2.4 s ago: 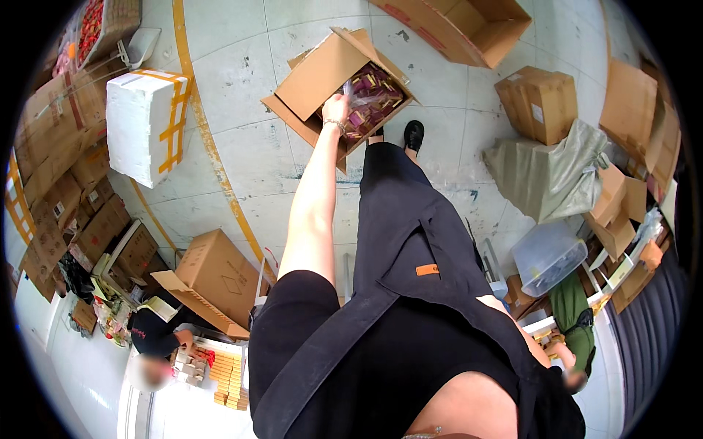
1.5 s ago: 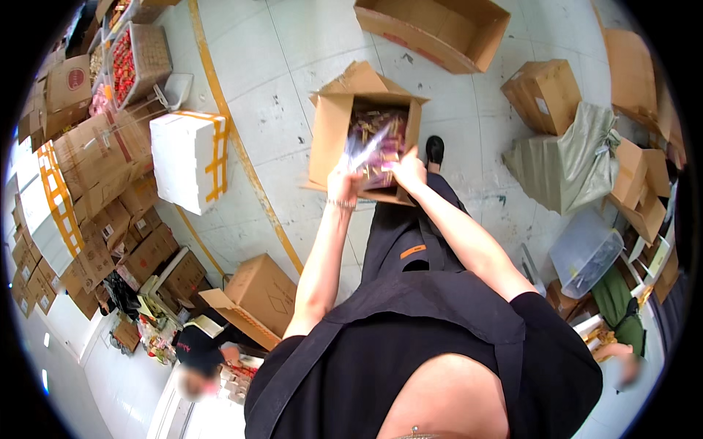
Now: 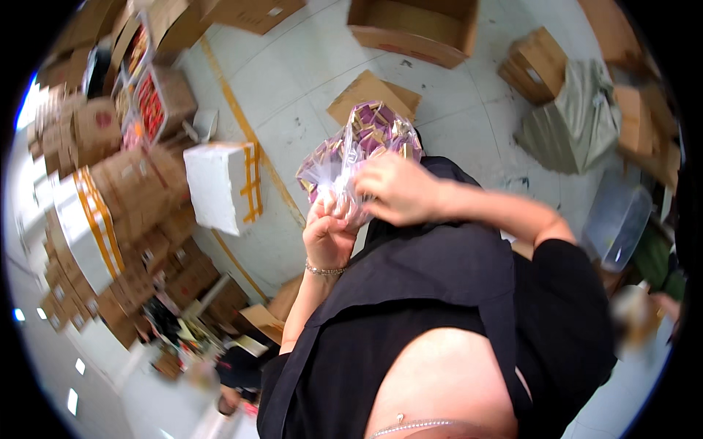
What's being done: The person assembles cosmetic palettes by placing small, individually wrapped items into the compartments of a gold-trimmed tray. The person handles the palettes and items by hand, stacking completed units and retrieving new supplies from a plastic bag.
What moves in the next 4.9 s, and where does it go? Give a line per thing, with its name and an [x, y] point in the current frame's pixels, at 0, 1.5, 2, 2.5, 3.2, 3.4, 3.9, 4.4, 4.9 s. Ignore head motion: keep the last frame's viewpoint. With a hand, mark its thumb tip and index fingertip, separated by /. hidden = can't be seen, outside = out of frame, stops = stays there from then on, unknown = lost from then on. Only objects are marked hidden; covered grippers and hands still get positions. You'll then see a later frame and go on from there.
clear plastic bag of purple wrapped pieces: [360, 154] [419, 412] [421, 421] [423, 428] outside outside [485, 427] [484, 415] [481, 406]
left hand: [345, 224]/[330, 212] [430, 413]/[434, 412] [436, 416]/[438, 421] [436, 427]/[442, 431] outside outside outside [486, 433]/[487, 433] [487, 416]/[488, 416]
right hand: [362, 194]/[356, 177] [421, 416]/[423, 419] [416, 420]/[423, 422] [400, 424]/[399, 427] outside outside [473, 412]/[482, 407] [484, 403]/[494, 400] [479, 401]/[488, 398]

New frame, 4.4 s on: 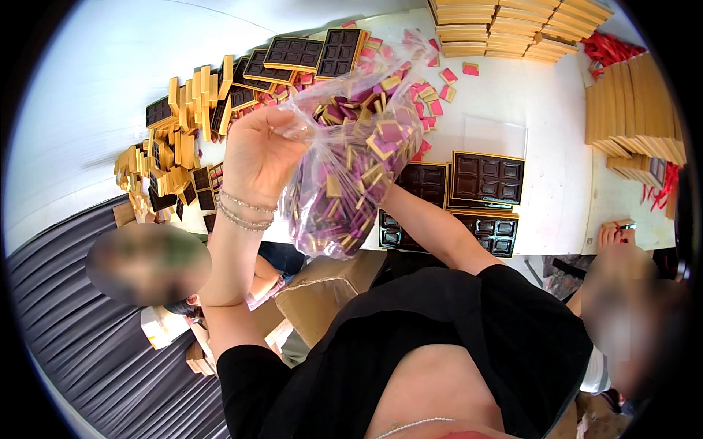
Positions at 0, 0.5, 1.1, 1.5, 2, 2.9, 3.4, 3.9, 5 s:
clear plastic bag of purple wrapped pieces: [351, 159] [377, 146] [378, 132] [358, 131] [338, 135] [355, 149] [352, 153] [339, 162] [225, 212]
left hand: [286, 111]/[281, 108] [332, 107]/[328, 105] [336, 100]/[343, 109] [302, 90]/[308, 93] [299, 87]/[311, 82] [325, 92]/[332, 98] [316, 95]/[330, 90] [286, 116]/[297, 107] [208, 214]/[205, 200]
right hand: [367, 128]/[337, 127] [389, 130]/[360, 129] [375, 117]/[348, 115] [370, 117]/[345, 114] [336, 148]/[313, 142] [402, 122]/[411, 117] [378, 129]/[377, 118] [382, 119]/[383, 110] [253, 207]/[234, 201]

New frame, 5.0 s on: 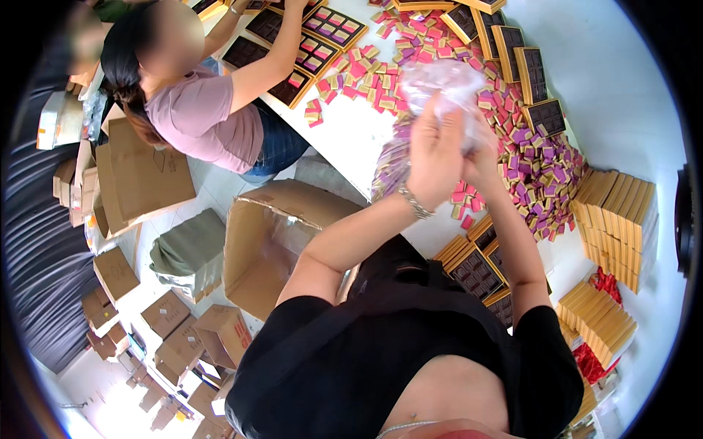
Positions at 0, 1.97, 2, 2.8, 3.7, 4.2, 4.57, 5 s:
clear plastic bag of purple wrapped pieces: [431, 115] [389, 34] [391, 34] [406, 23] [409, 21] [401, 16] [425, 5] [574, 337]
left hand: [452, 107]/[458, 86] [368, 49]/[330, 26] [373, 67]/[333, 40] [395, 60]/[394, 48] [399, 106]/[374, 71] [403, 102]/[389, 69] [398, 99]/[397, 86] [395, 144]/[404, 128]
right hand: [443, 145]/[442, 116] [437, 21]/[442, 13] [436, 17]/[440, 9] outside outside outside [570, 22]/[575, 15] [558, 401]/[573, 391]

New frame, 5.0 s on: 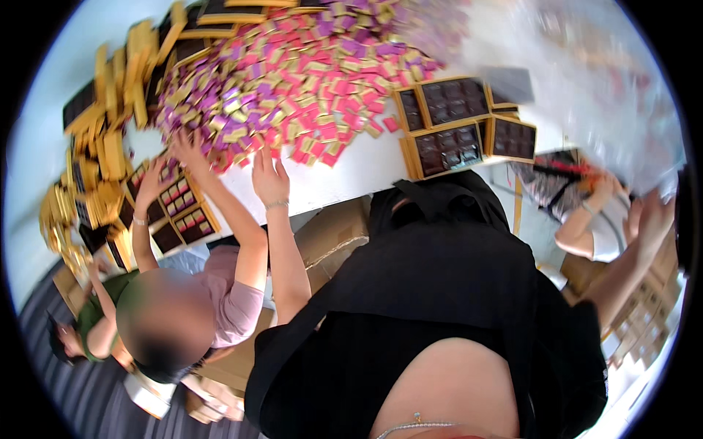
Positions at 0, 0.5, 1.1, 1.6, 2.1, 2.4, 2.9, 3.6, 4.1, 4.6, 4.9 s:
stack of gold-trimmed six-compartment trays: [453, 101] [453, 101] [453, 101] [453, 101] [453, 101] [453, 101] [410, 114] [420, 113] stops
stack of gold-trimmed six-compartment trays: [505, 90] [505, 90] [505, 90] [505, 90] [505, 90] [494, 88] [483, 96] [485, 105] stops
stack of gold-trimmed six-compartment trays: [448, 149] [448, 149] [448, 149] [448, 149] [448, 149] [448, 149] [441, 161] [443, 167] stops
stack of gold-trimmed six-compartment trays: [512, 138] [512, 138] [512, 138] [512, 138] [512, 138] [512, 138] [499, 149] stops
left hand: [280, 158]/[269, 143] [355, 213]/[356, 205] [428, 221]/[411, 199] [382, 204]/[371, 187] [399, 207]/[391, 197] [396, 135]/[366, 99] [408, 151]/[391, 124] [338, 100]/[323, 90] [331, 80]/[319, 69] [397, 110]/[395, 101] [399, 114]/[401, 100]
right hand: [643, 178]/[647, 152] [488, 288]/[492, 281] [546, 129]/[547, 123] [540, 127]/[540, 127] [560, 102]/[542, 75] [550, 94]/[519, 66] [534, 112]/[513, 89] [505, 56]/[497, 45] [344, 58]/[337, 59] [422, 91]/[422, 91] [428, 103]/[425, 96]

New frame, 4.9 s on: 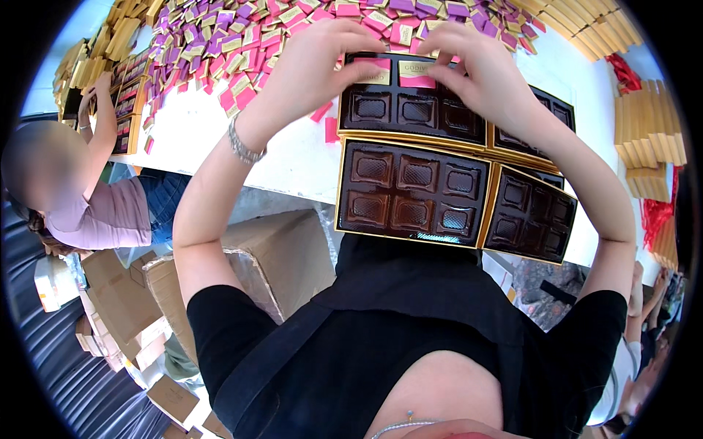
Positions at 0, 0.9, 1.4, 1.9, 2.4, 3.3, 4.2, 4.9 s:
pink and gold wrapped square: hidden hidden hidden hidden hidden [515, 82] [506, 104] [515, 106]
left hand: [372, 71]/[384, 49] [369, 68]/[346, 70] [387, 113]/[384, 54] [388, 136]/[390, 60] [346, 7]/outside [514, 77]/[519, 68] [345, 16]/[335, 5] [333, 73]/[331, 42]
right hand: [431, 70]/[427, 56] [372, 23]/[359, 15] [470, 98]/[459, 78] [460, 75]/[454, 56] [407, 27]/[397, 16] [550, 121]/[543, 110] [520, 150]/[510, 103] [381, 26]/[380, 19]

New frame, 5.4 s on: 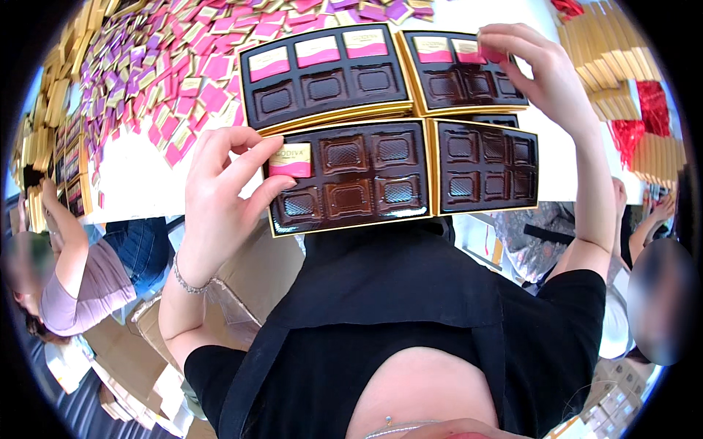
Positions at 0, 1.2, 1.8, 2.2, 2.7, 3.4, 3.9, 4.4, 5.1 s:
pink and gold wrapped square: hidden hidden hidden [225, 33] [346, 129] hidden hidden hidden [386, 159]
pink and gold wrapped square: hidden hidden hidden [266, 1] [418, 150] [398, 131] [388, 147] [389, 153] [389, 153]
left hand: [278, 181]/[274, 140] [213, 74]/[210, 53] [233, 34]/[226, 11] [218, 50]/[206, 22] [338, 166]/[350, 112] [361, 234]/[360, 150] [357, 234]/[363, 152] [351, 229]/[350, 133] [202, 36]/[196, 20]
right hand: [504, 60]/[482, 43] [521, 73]/[498, 59] [280, 39]/[274, 24] [276, 4]/outside [438, 146]/[436, 154] [409, 176]/[390, 137] [401, 245]/[395, 138] [403, 197]/[386, 111] [221, 13]/[208, 9]

